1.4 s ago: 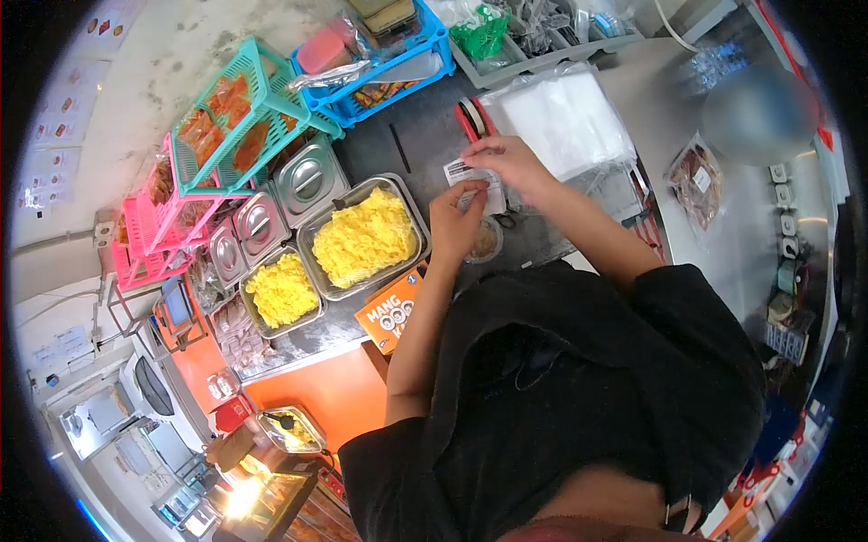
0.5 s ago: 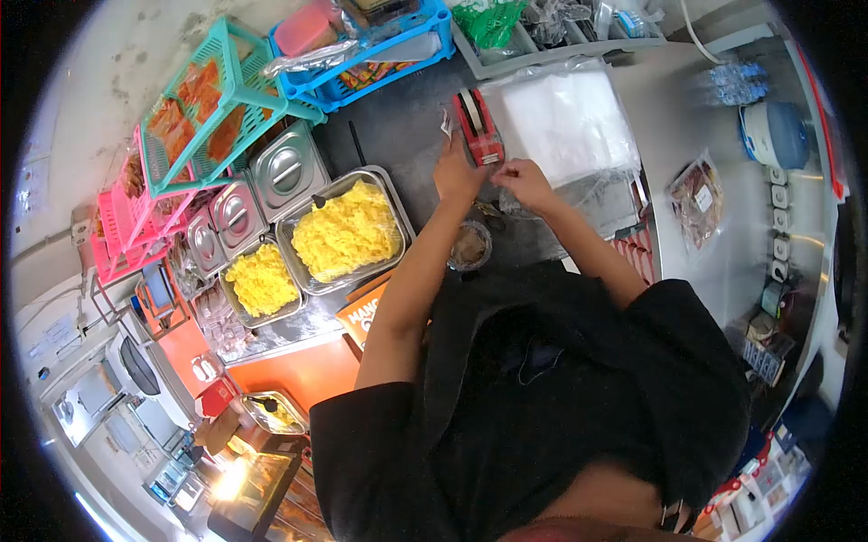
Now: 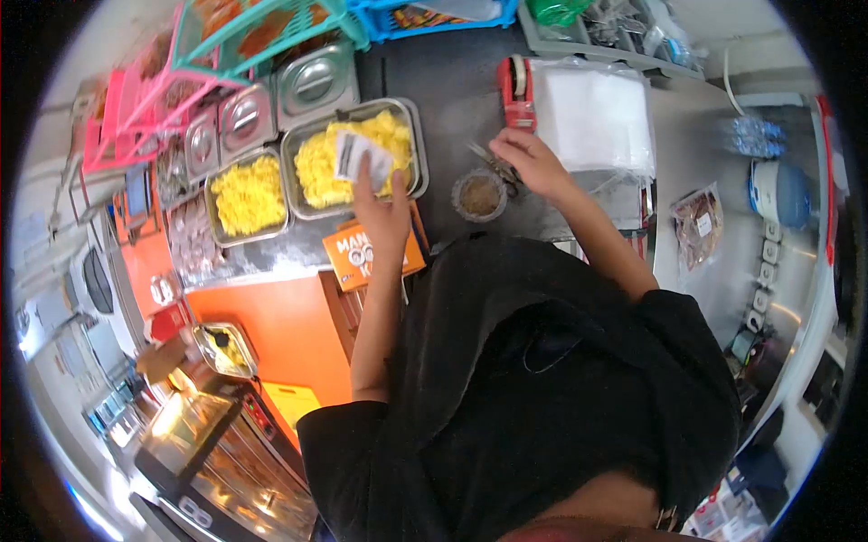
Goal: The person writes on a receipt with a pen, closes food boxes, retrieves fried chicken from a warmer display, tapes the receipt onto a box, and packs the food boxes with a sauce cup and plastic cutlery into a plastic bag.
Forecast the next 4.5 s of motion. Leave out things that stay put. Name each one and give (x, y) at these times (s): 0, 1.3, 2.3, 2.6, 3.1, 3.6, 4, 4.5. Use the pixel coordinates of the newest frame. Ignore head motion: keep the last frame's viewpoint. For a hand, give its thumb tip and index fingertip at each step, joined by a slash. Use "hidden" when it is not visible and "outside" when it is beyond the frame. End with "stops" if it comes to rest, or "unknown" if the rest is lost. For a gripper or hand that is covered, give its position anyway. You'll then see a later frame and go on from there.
white printed receipt: (362, 159) (342, 240) (332, 264) (329, 263) (318, 262) (374, 239) (384, 218) (389, 221)
orange Mang Katsu food box: (369, 251) (375, 253) (374, 248) (375, 246) (368, 250) (345, 270) (352, 268) (367, 257)
left hand: (402, 175)/(371, 156) (392, 283)/(351, 234) (399, 271)/(339, 254) (399, 271)/(338, 253) (394, 276)/(326, 254) (415, 289)/(351, 246) (384, 277)/(347, 259) (400, 270)/(365, 242)
right hand: (490, 147)/(492, 156) (407, 240)/(414, 244) (399, 265)/(414, 267) (407, 266)/(411, 266) (416, 252)/(422, 243) (392, 223)/(389, 216) (399, 202)/(398, 199) (401, 203)/(406, 185)

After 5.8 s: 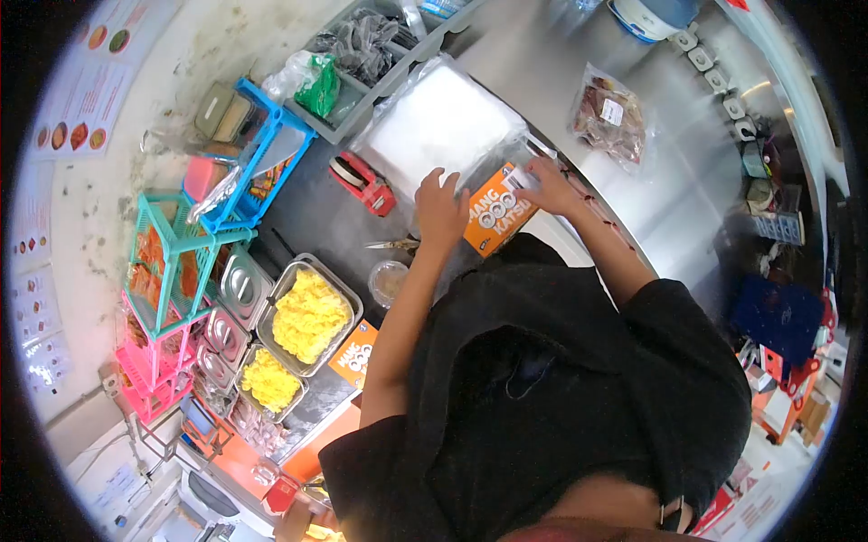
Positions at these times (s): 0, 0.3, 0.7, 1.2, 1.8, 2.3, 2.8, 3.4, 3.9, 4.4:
large clear plastic bag: hidden hidden (442, 121) (442, 123) (484, 129) (422, 163) (438, 146) (481, 131) (497, 182) (488, 117)
left hand: (465, 194)/(454, 175) (458, 163)/(445, 154) (461, 160)/(449, 153) (455, 154)/(452, 152) (438, 96)/(441, 104) (316, 173)/(332, 152) (387, 140)/(397, 135) (461, 134)/(438, 132) (478, 170)/(467, 162) (373, 188)/(359, 201)
right hand: (518, 193)/(529, 171) (520, 176)/(527, 154) (516, 142)/(521, 128) (513, 138)/(519, 128) (503, 126)/(506, 116) (509, 67)/(442, 92) (504, 124)/(483, 130) (494, 131)/(503, 135) (489, 177)/(491, 172) (570, 62)/(579, 68)

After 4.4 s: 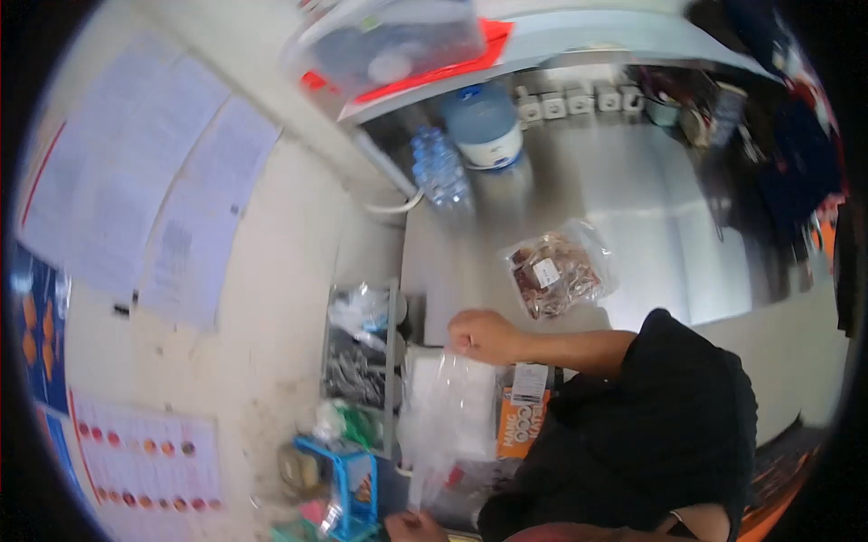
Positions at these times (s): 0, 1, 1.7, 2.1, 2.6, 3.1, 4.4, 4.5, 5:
large clear plastic bag: (445, 427) (437, 479) (484, 459) (471, 472) (485, 482) (486, 490) (463, 412) stops
left hand: (414, 503)/(411, 515) (418, 531)/(411, 529) (503, 501)/(498, 499) (456, 507)/(454, 494) (477, 531)/(469, 523) outside/(474, 540) (469, 420)/(443, 413) stops
right hand: (456, 350)/(465, 346) (432, 447)/(411, 429) (480, 437)/(448, 426) (474, 444)/(447, 426) (471, 434)/(458, 431) (469, 421)/(451, 411) (475, 404)/(445, 399) (483, 396)/(451, 389) (479, 401)/(454, 396)

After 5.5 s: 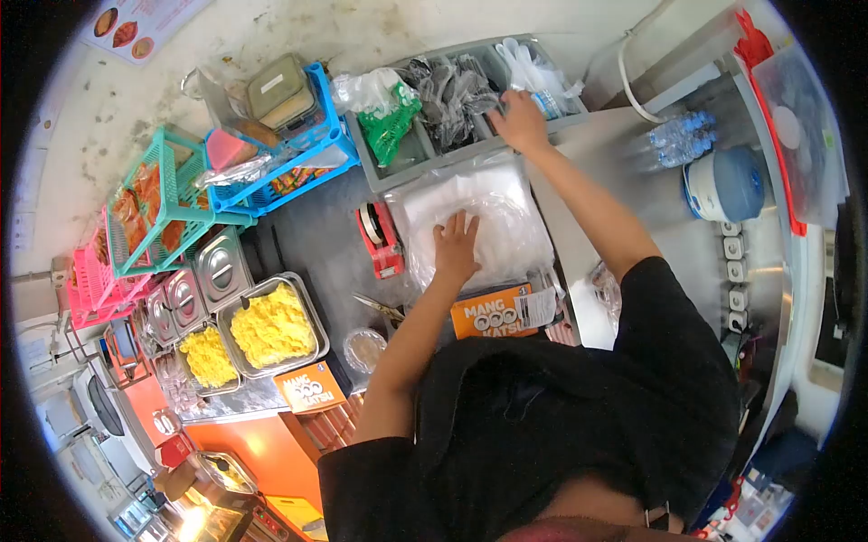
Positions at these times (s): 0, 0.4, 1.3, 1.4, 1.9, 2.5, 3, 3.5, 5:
white and green pack of plastic bags: (378, 108) (378, 108) (374, 104) (376, 104) (379, 115) (385, 130) (397, 191) (427, 268) (451, 302)
left hand: (479, 268)/(475, 218) (479, 265)/(474, 216) (478, 264)/(471, 216) (476, 263)/(470, 216) (479, 263)/(473, 218) (379, 143)/(363, 145) (381, 198)/(403, 182) (405, 286)/(425, 252) (440, 311)/(440, 283)
right hand: (486, 117)/(498, 105) (471, 116)/(479, 97) (360, 80)/(363, 76) (370, 87)/(371, 84) (382, 82)/(383, 77) (400, 105)/(401, 102) (430, 229)/(421, 212) (484, 270)/(490, 233) (497, 306)/(506, 287)

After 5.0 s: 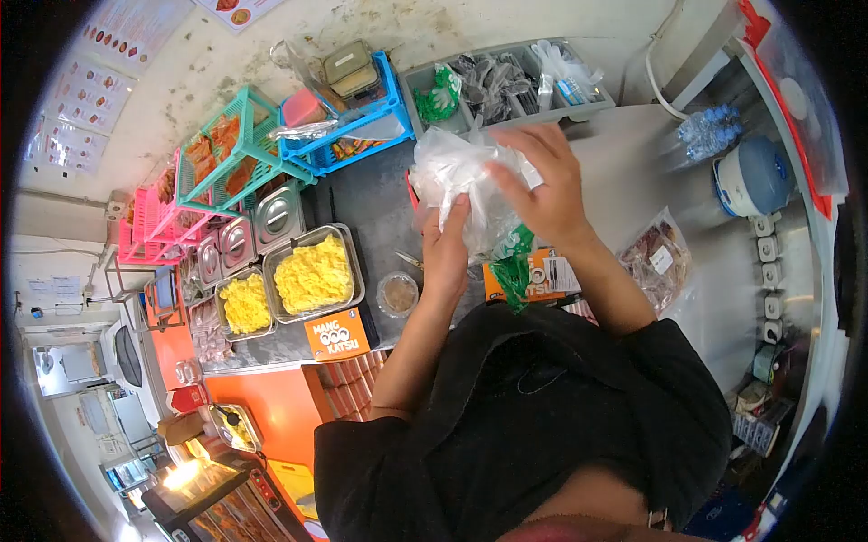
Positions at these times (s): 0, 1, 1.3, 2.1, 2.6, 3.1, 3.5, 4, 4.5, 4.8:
orange Mang Katsu food box: (336, 336) (336, 336) (336, 336) (336, 336) (336, 336) (342, 335) (337, 334) (343, 332) (361, 336) (387, 359)
white and green pack of plastic bags: (471, 201) (467, 200) (414, 162) (434, 97) stops
small translucent white plastic bag: hidden (527, 93) (549, 100) (505, 209) (502, 205) (500, 205) (509, 206) stops
left hand: (458, 197)/(463, 186) (460, 204)/(459, 219) (399, 157)/(406, 163) (423, 79)/(422, 89) (349, 281)/(349, 284) (335, 341)/(328, 349) (357, 366)/(332, 342) (349, 355)/(340, 334) (359, 360)/(351, 342) (386, 391)/(374, 369)
right hand: (495, 161)/(501, 144) (563, 55)/(556, 58) (578, 89)/(573, 90) (499, 205)/(498, 196) (482, 226)/(480, 208) (486, 247)/(485, 228) (525, 238)/(528, 221) (546, 246)/(551, 231) (589, 227)/(594, 217) (582, 247)/(592, 231)

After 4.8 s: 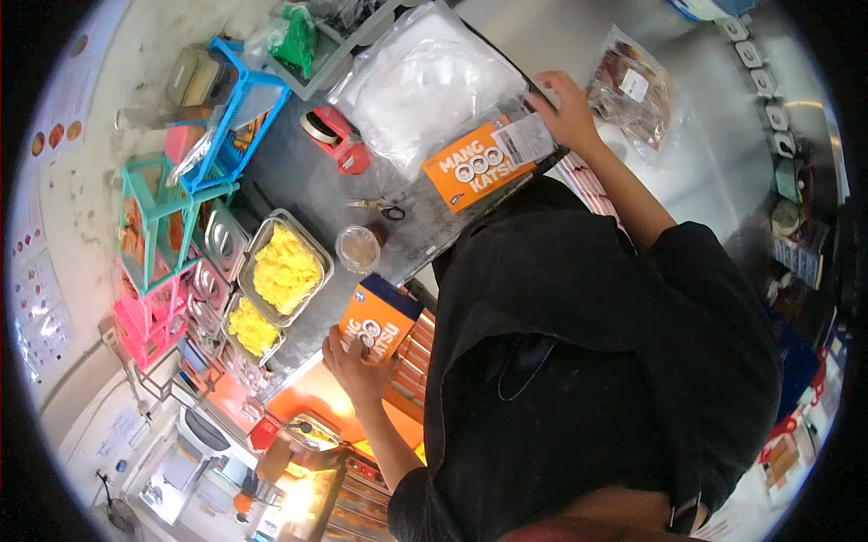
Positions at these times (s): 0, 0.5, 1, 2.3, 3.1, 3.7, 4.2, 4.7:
white printed receipt: (525, 140) (546, 119) (544, 114) (528, 133) stops
orange Mang Katsu food box: (477, 165) (486, 155) stops
orange Mang Katsu food box: (376, 322) (442, 222) (427, 221) (399, 239) (410, 220) (415, 218) stops
left hand: (389, 355)/(365, 342) (442, 262)/(425, 236) (437, 251)/(418, 231) (396, 253)/(374, 231) (423, 243)/(405, 220) (430, 244)/(407, 218) (429, 243)/(408, 216) (420, 245)/(408, 216)
right hand: (526, 104)/(530, 80) (514, 176)/(490, 134) (509, 165)/(490, 126) (370, 178)/(376, 182) (435, 230)/(440, 230) (436, 243)/(439, 251) (432, 234)/(442, 246) (443, 238)/(447, 232)

